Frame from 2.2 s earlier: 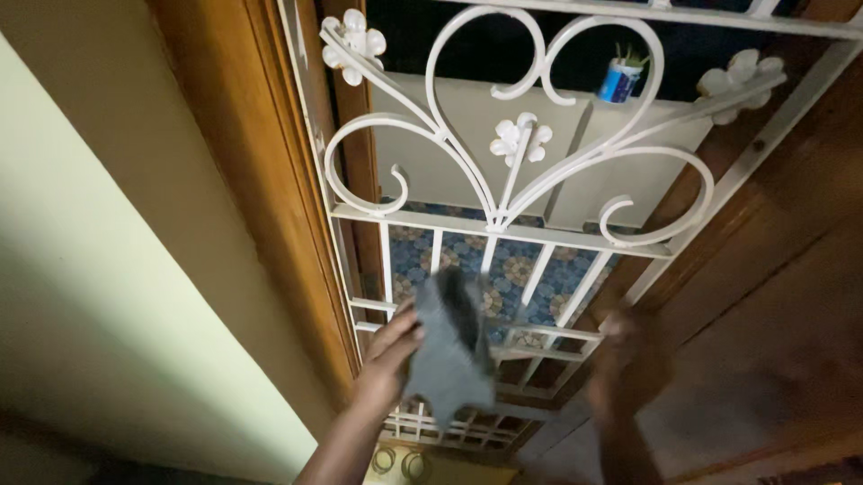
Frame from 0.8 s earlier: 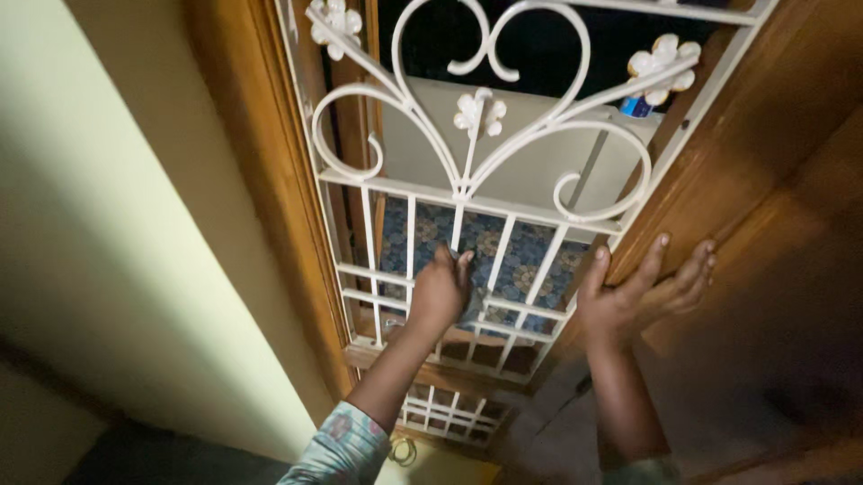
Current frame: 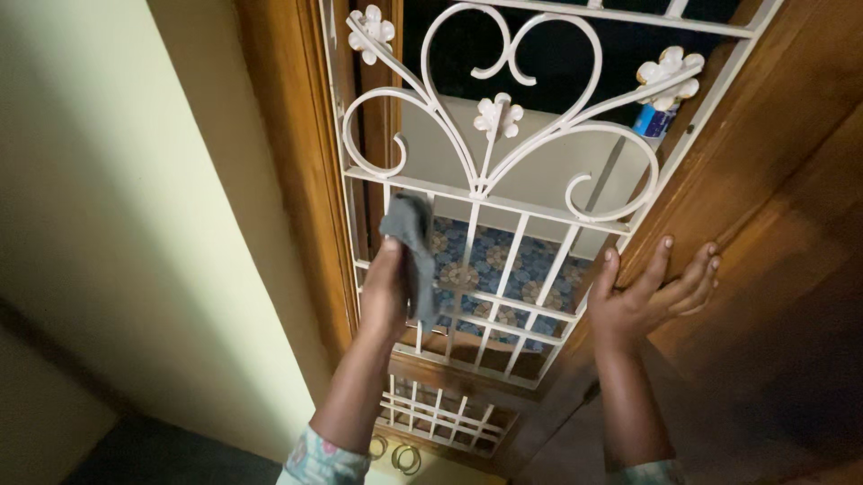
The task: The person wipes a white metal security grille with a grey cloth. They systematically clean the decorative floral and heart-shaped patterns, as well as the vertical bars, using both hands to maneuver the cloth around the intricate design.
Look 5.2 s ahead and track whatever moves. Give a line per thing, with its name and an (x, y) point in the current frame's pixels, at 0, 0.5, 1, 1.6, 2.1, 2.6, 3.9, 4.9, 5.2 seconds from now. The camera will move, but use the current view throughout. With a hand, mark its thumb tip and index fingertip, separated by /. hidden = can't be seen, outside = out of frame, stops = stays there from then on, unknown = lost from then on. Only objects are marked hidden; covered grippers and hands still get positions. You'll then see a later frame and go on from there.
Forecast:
grey cloth: (415, 249) (444, 232) (445, 234) (441, 251) (396, 280) (410, 230) (406, 253) (392, 273) (471, 361)
left hand: (393, 249)/(414, 241) (430, 211)/(427, 204) (433, 212)/(424, 217) (438, 240)/(427, 246) (393, 280)/(387, 267) (391, 199)/(384, 197) (398, 229)/(388, 239) (389, 286)/(382, 273) (462, 369)/(454, 353)
right hand: (616, 256)/(672, 239) (609, 260)/(665, 247) (607, 257)/(663, 247) (611, 257)/(666, 239) (611, 251)/(667, 237) (611, 259)/(666, 244) (617, 264)/(669, 247) (578, 358)/(586, 337) (528, 367)/(516, 363)

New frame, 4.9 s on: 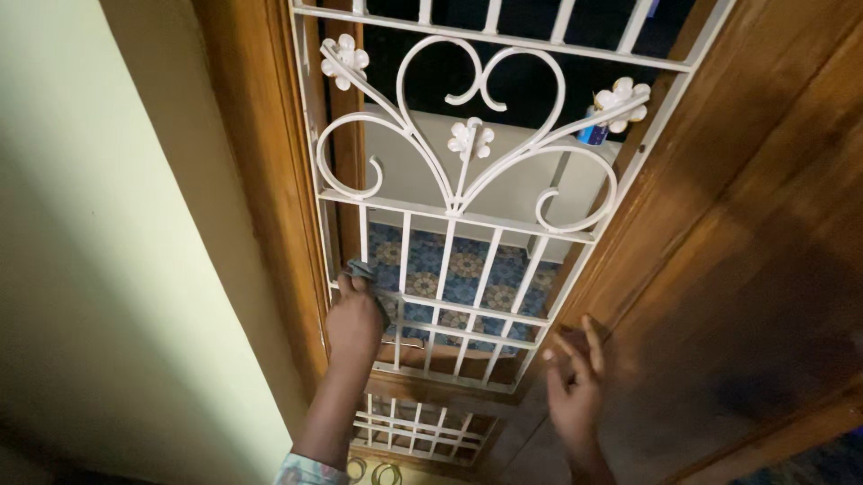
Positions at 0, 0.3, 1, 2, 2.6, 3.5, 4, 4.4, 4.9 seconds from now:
grey cloth: (367, 287) (451, 367) (459, 388) (478, 207) (408, 100) (606, 191) (633, 125) (574, 164) (503, 181)
left hand: (365, 301)/(356, 288) (443, 376)/(433, 361) (418, 355)/(425, 357) (348, 156)/(342, 138) (361, 178)/(362, 158) (365, 183)/(358, 155) (366, 192)/(356, 158) stops
right hand: (550, 355)/(556, 335) (502, 368)/(489, 365) (511, 372)/(498, 374) (410, 104)/(478, 50) (367, 135)/(405, 108) (556, 177)/(618, 148) (584, 132)/(612, 116) (539, 164)/(555, 157) (469, 181)/(480, 176)

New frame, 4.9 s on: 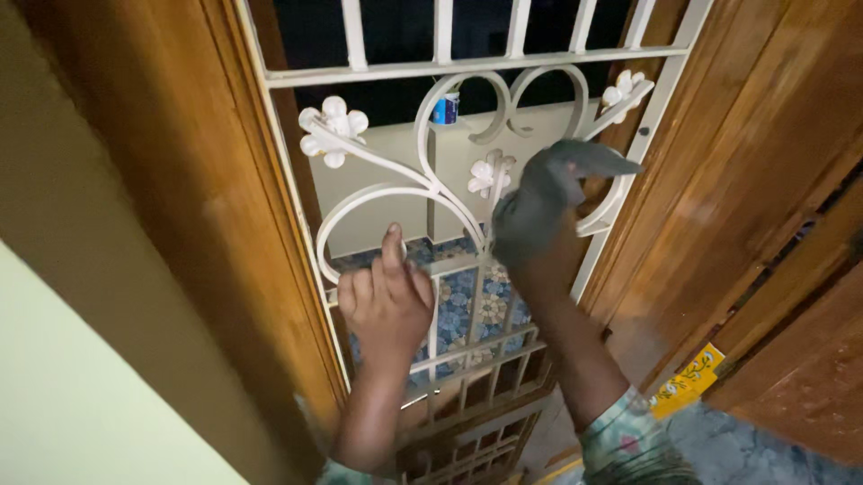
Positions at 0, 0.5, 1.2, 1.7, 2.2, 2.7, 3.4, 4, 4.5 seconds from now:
grey cloth: (546, 195) (534, 276) (642, 87) (663, 141) (635, 213) (585, 288) (559, 326) (559, 264) (552, 279)
left hand: (403, 260)/(385, 227) (420, 247)/(374, 219) (418, 243)/(394, 247) (408, 251)/(383, 255) (410, 252)/(384, 252) (409, 248)/(387, 244) stops
right hand: (504, 205)/(515, 196) (516, 314)/(520, 290) (645, 76)/(700, 47) (618, 185)/(627, 188) (594, 231)/(610, 220) (556, 295)/(566, 278) (541, 319)/(555, 308) (539, 255)/(547, 243) (528, 287)/(534, 277)

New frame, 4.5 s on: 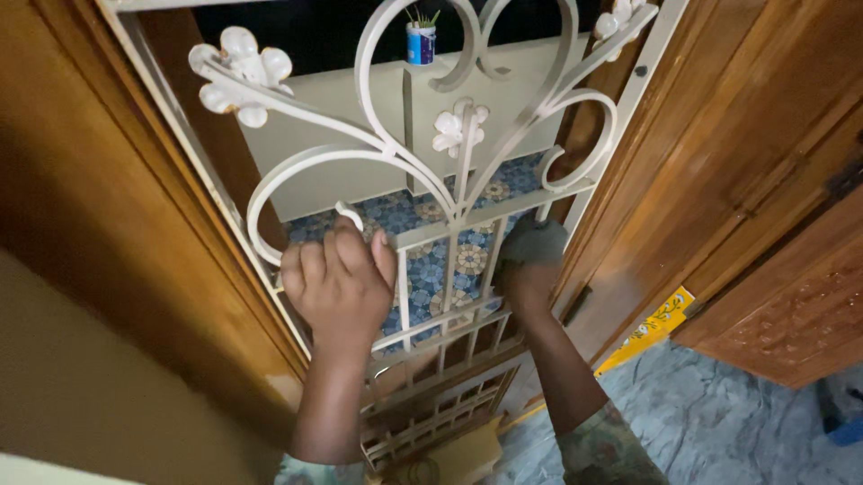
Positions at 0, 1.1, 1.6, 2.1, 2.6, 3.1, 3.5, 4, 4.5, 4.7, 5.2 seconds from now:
grey cloth: (533, 247) (526, 297) (561, 280) (529, 210) (522, 212) (523, 207) (512, 253) (497, 226) (487, 227) (479, 246) (491, 290)
left hand: (375, 229)/(343, 219) (376, 232)/(341, 226) (388, 225)/(348, 222) (394, 234)/(349, 228) (390, 224)/(353, 232) (379, 223)/(356, 231) (385, 224)/(362, 239) (393, 234)/(358, 242) (396, 253)/(347, 235) (407, 269)/(346, 242) (435, 323)/(412, 325)
right hand: (508, 256)/(514, 245) (509, 278)/(523, 288) (529, 250)/(539, 249) (515, 208)/(523, 208) (500, 207)/(508, 208) (495, 209)/(503, 213) (474, 235)/(485, 243) (493, 236)/(494, 218) (485, 238)/(484, 229) (482, 255)/(481, 247) (463, 298)/(465, 294)

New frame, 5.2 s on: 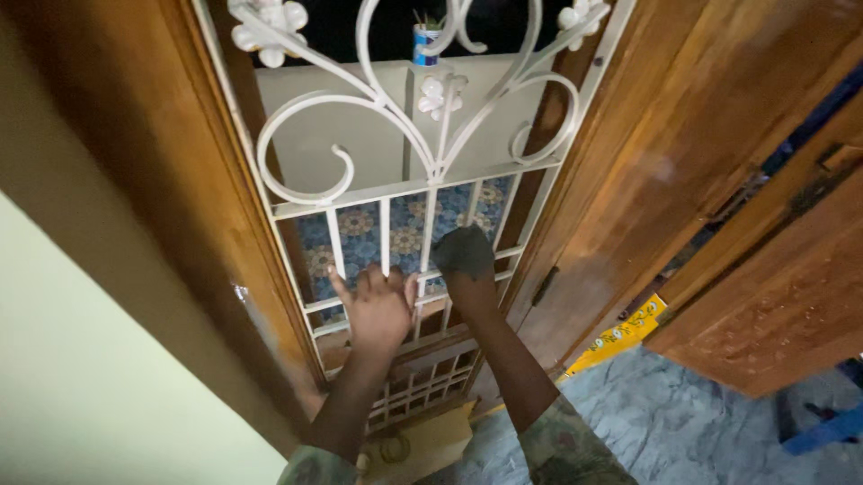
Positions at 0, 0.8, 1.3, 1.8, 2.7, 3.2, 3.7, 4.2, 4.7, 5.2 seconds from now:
grey cloth: (464, 252) (510, 205) (516, 204) (499, 263) (664, 25) (680, 37) (670, 97) (600, 201) (461, 345) (481, 316)
left hand: (412, 277)/(392, 279) (413, 279)/(388, 278) (414, 279)/(387, 282) (413, 277)/(388, 280) (413, 280)/(393, 277) (412, 279)/(394, 285) (415, 285)/(394, 287) (413, 283)/(395, 289) (411, 293)/(387, 276) (415, 341)/(418, 320)
right hand: (439, 257)/(441, 253) (514, 208)/(513, 201) (507, 206)/(501, 201) (485, 250)/(485, 249) (621, 42)/(639, 30) (625, 65)/(638, 63) (609, 121)/(618, 117) (546, 213)/(554, 203) (454, 358)/(452, 341) (460, 313)/(452, 295)

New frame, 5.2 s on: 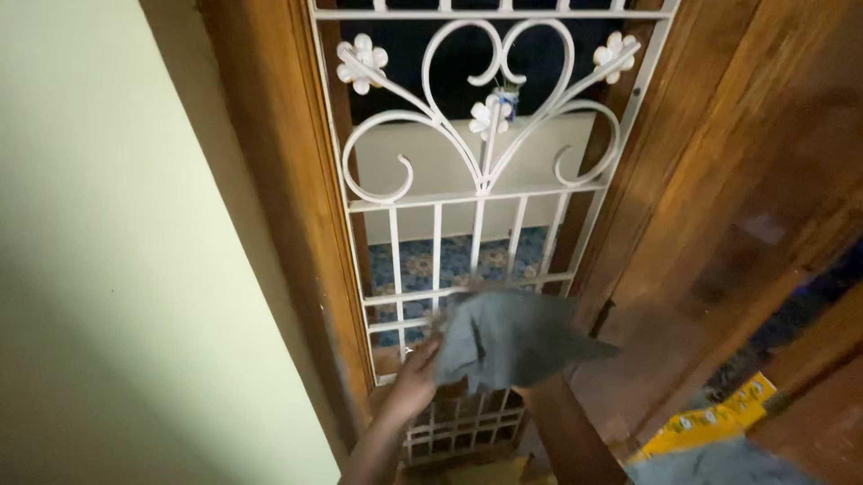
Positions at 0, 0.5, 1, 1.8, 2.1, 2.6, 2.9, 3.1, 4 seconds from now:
grey cloth: (510, 339) (499, 344) (459, 196) (450, 113) (460, 130) (462, 132) (486, 142) (465, 153) (504, 182)
left hand: (446, 357)/(452, 340) (479, 311)/(495, 306) (497, 162)/(442, 145) (468, 131)/(401, 111) (456, 117)/(406, 93) (490, 158)/(447, 117) (469, 168)/(458, 137) (480, 181)/(455, 142) (502, 194)/(510, 161)
right hand: (486, 329)/(481, 313) (531, 317)/(521, 306) (704, 171)/(724, 125) (571, 94)/(606, 33) (555, 102)/(592, 56) (558, 95)/(606, 29) (564, 86)/(607, 28) (565, 87)/(603, 27) (575, 175)/(579, 165)

